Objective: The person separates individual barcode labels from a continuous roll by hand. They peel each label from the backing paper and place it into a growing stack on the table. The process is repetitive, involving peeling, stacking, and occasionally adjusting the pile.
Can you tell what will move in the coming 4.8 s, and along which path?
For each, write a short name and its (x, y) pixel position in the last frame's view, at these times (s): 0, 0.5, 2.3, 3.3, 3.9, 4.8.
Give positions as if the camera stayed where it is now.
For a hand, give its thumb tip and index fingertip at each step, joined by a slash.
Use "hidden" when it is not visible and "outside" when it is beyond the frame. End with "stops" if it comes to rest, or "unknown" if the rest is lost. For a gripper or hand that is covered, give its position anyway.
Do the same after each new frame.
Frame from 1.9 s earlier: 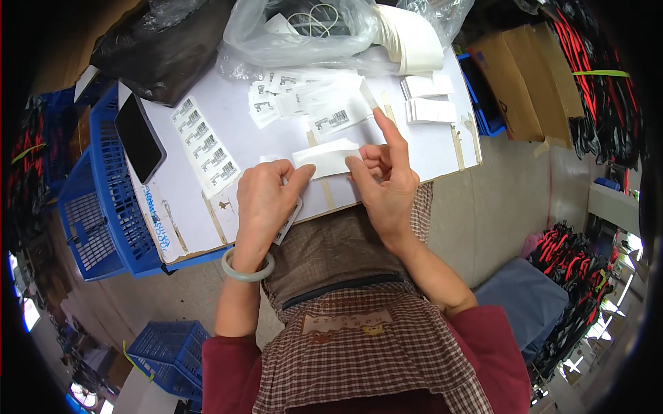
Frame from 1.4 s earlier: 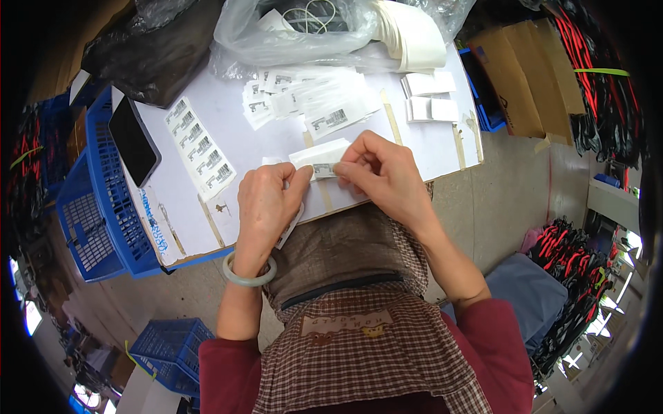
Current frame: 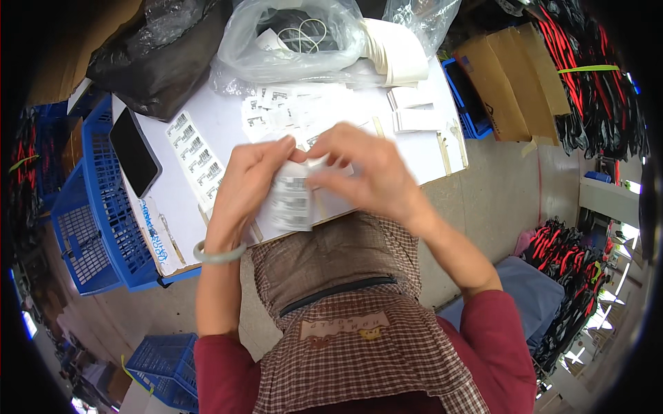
barcode label backing strip: (291, 195) (311, 243) (279, 213) (282, 218) (287, 217) (279, 226)
small barcode label: hidden hidden (276, 197) (315, 178) (317, 170) (316, 137)
left hand: (294, 151)/(296, 164) (312, 236)/(307, 232) (288, 195)/(290, 183) (297, 181)/(284, 202) (298, 167)/(286, 190) (291, 199)/(294, 194)
right hand: (314, 172)/(322, 160) (337, 218)/(339, 213) (306, 197)/(307, 184) (331, 169)/(337, 168) (331, 157)/(337, 155) (311, 192)/(313, 186)

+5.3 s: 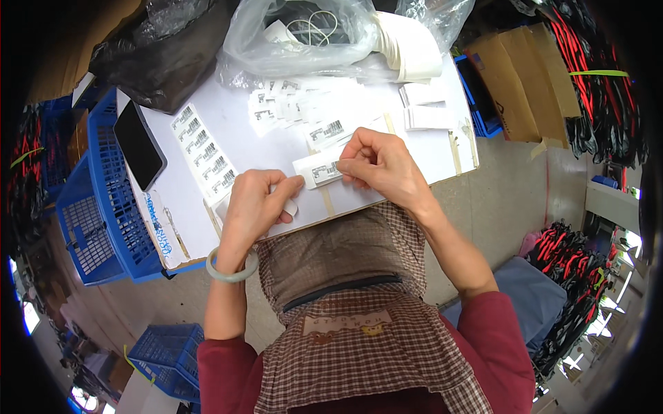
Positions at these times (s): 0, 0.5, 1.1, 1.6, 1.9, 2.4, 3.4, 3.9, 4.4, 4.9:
barcode label backing strip: (289, 207) (233, 190) (256, 127) (415, 49) (425, 23) (407, 47) stops
barcode label backing strip: (204, 153) (204, 153) (204, 153) (204, 153) (204, 153) (204, 153) (230, 214) (305, 244) (318, 231) (311, 229)
small barcode label: (326, 172) (328, 171) (332, 138) (331, 128) stops
left hand: (297, 182)/(294, 198) (318, 171)/(298, 195) (315, 142)/(299, 153) (259, 183)/(216, 147) (246, 189)/(217, 162) (244, 188)/(220, 166) (221, 204)/(240, 194) (313, 221)/(319, 218) (321, 223)/(316, 207) (316, 220)/(311, 211)
right hand: (341, 166)/(347, 165) (339, 163)/(345, 164) (343, 123)/(359, 137) (444, 55)/(444, 50) (455, 25)/(452, 21) (424, 47)/(435, 36) (263, 244)/(256, 239) (312, 203)/(317, 200) (322, 213)/(327, 219) (359, 187)/(362, 180)

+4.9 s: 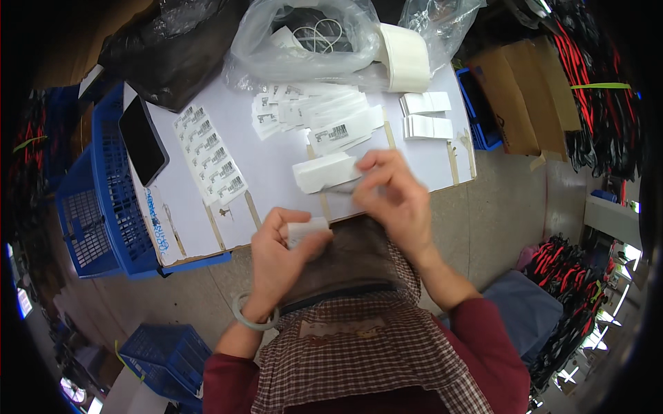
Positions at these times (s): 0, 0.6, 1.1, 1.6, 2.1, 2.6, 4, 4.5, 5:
barcode label backing strip: (308, 233) (283, 237) (278, 204) (295, 188) (271, 230) (281, 228) (291, 198) (261, 229) (277, 220)
small barcode label: (342, 188) (327, 179) (330, 136) (335, 133) (335, 133) (335, 133) hidden hidden hidden
small barcode label: hidden hidden hidden (299, 162) (356, 145) (327, 178) (337, 133) stops
small barcode label: hidden hidden hidden hidden hidden hidden (290, 174) (333, 175) (328, 178)
left hand: (314, 225)/(309, 215) (309, 183)/(295, 201) (309, 147)/(293, 170) (302, 161)/(309, 149) (288, 207)/(283, 203) (306, 181)/(292, 198) (294, 186)/(298, 162) (275, 203)/(276, 197) (300, 180)/(288, 201)
right hand: (357, 193)/(360, 186) (342, 174)/(348, 175) (343, 136)/(355, 136) (316, 178)/(320, 163) (364, 159)/(370, 151) (341, 172)/(348, 174) (309, 185)/(310, 167) (351, 170)/(355, 168) (342, 172)/(348, 173)

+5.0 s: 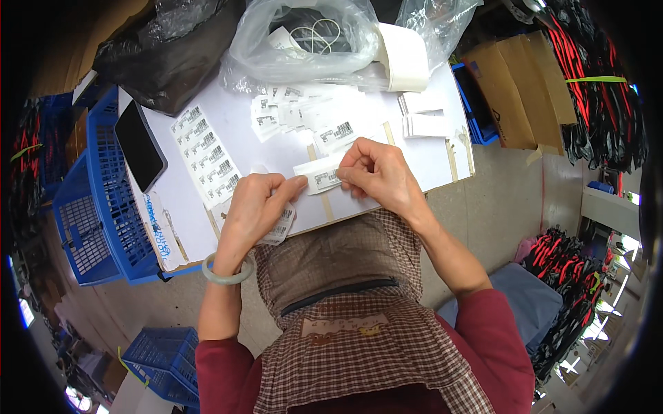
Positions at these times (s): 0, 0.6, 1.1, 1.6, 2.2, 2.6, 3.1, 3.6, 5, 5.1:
barcode label backing strip: (279, 223) (292, 183) (284, 197) (305, 230) (287, 223) (283, 224) (290, 211) (295, 180) (251, 168) (264, 163)
small barcode label: (327, 178) (329, 139) (327, 136) (324, 132) (324, 132) (324, 132) (324, 132) hidden hidden hidden
small barcode label: hidden hidden hidden (301, 209) (325, 180) (326, 179) (326, 160) hidden (327, 130) (327, 130)
small barcode label: hidden hidden hidden hidden hidden hidden hidden (293, 173) (326, 181) (326, 175)
left hand: (299, 181)/(288, 203) (319, 141)/(298, 157) (279, 157)/(290, 167) (298, 220)/(295, 204) (299, 190)/(292, 200) (302, 183)/(293, 199) (308, 154)/(293, 179) (297, 136)/(302, 146) (319, 176)/(295, 191) (315, 166)/(298, 185)
right hand: (341, 172)/(347, 172) (344, 131)/(357, 128) (314, 139)/(325, 135) (318, 209)/(317, 200) (337, 171)/(345, 171) (339, 170)/(345, 171) (341, 146)/(349, 146) (319, 159)/(324, 143) (335, 169)/(343, 170) (339, 162)/(346, 162)

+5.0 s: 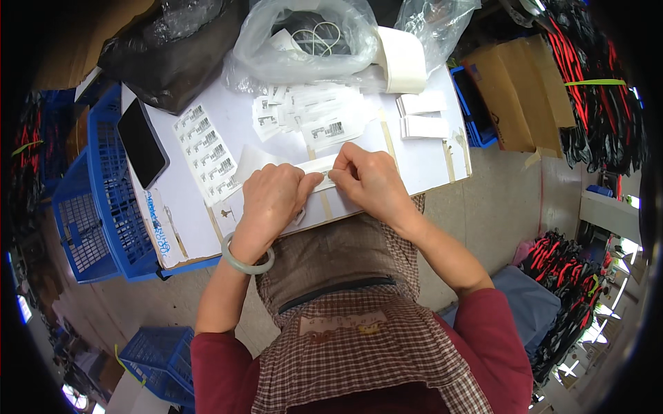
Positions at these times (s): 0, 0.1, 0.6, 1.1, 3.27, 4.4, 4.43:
barcode label backing strip: (253, 166) (266, 161) (296, 169) (291, 197) (412, 59) (423, 63) (423, 63)
barcode label backing strip: (206, 153) (206, 153) (206, 153) (206, 153) (204, 140) (307, 239) (307, 240)
small barcode label: hidden hidden (295, 173) (320, 154) (333, 132) stops
left hand: (318, 175)/(295, 189) (315, 165)/(298, 184) (309, 134)/(307, 151) (292, 187)/(291, 186) (227, 171)/(207, 155) (315, 225)/(313, 220) (316, 226)/(314, 221)
right hand: (335, 169)/(342, 170) (338, 161)/(346, 162) (323, 149)/(336, 141) (341, 161)/(346, 153) (423, 67)/(437, 50) (315, 201)/(320, 201) (315, 203)/(321, 203)

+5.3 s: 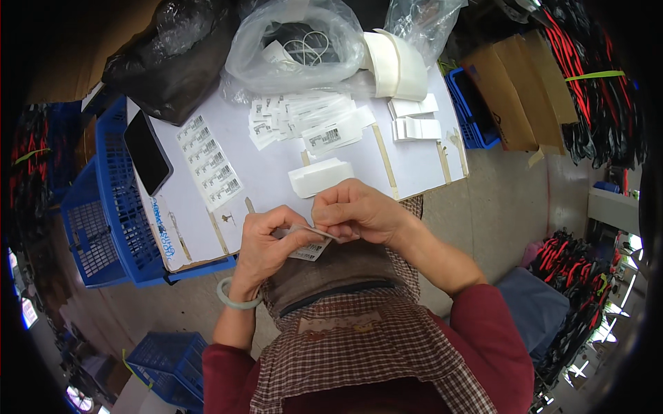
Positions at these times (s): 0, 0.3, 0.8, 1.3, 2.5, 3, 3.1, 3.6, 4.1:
barcode label backing strip: (308, 243) (308, 237) (307, 243) (317, 250) (314, 241) (321, 236) (325, 238) (281, 230) (280, 231)
small barcode label: hidden hidden hidden hidden (308, 222) (317, 221) (322, 230) (327, 184) (328, 184)
left hand: (315, 232)/(310, 232) (317, 230)/(309, 231) (317, 234)/(311, 234) (321, 247)/(317, 241) (316, 229)/(312, 216) (327, 233)/(319, 217) (331, 234)/(323, 220) (306, 184)/(290, 195) (307, 180)/(292, 195)
right hand: (317, 214)/(327, 227) (320, 206)/(325, 215) (322, 209)/(327, 217) (324, 230)/(327, 237) (340, 208)/(341, 196) (334, 228)/(336, 211) (338, 228)/(340, 210) (339, 181)/(344, 184) (338, 182)/(344, 183)

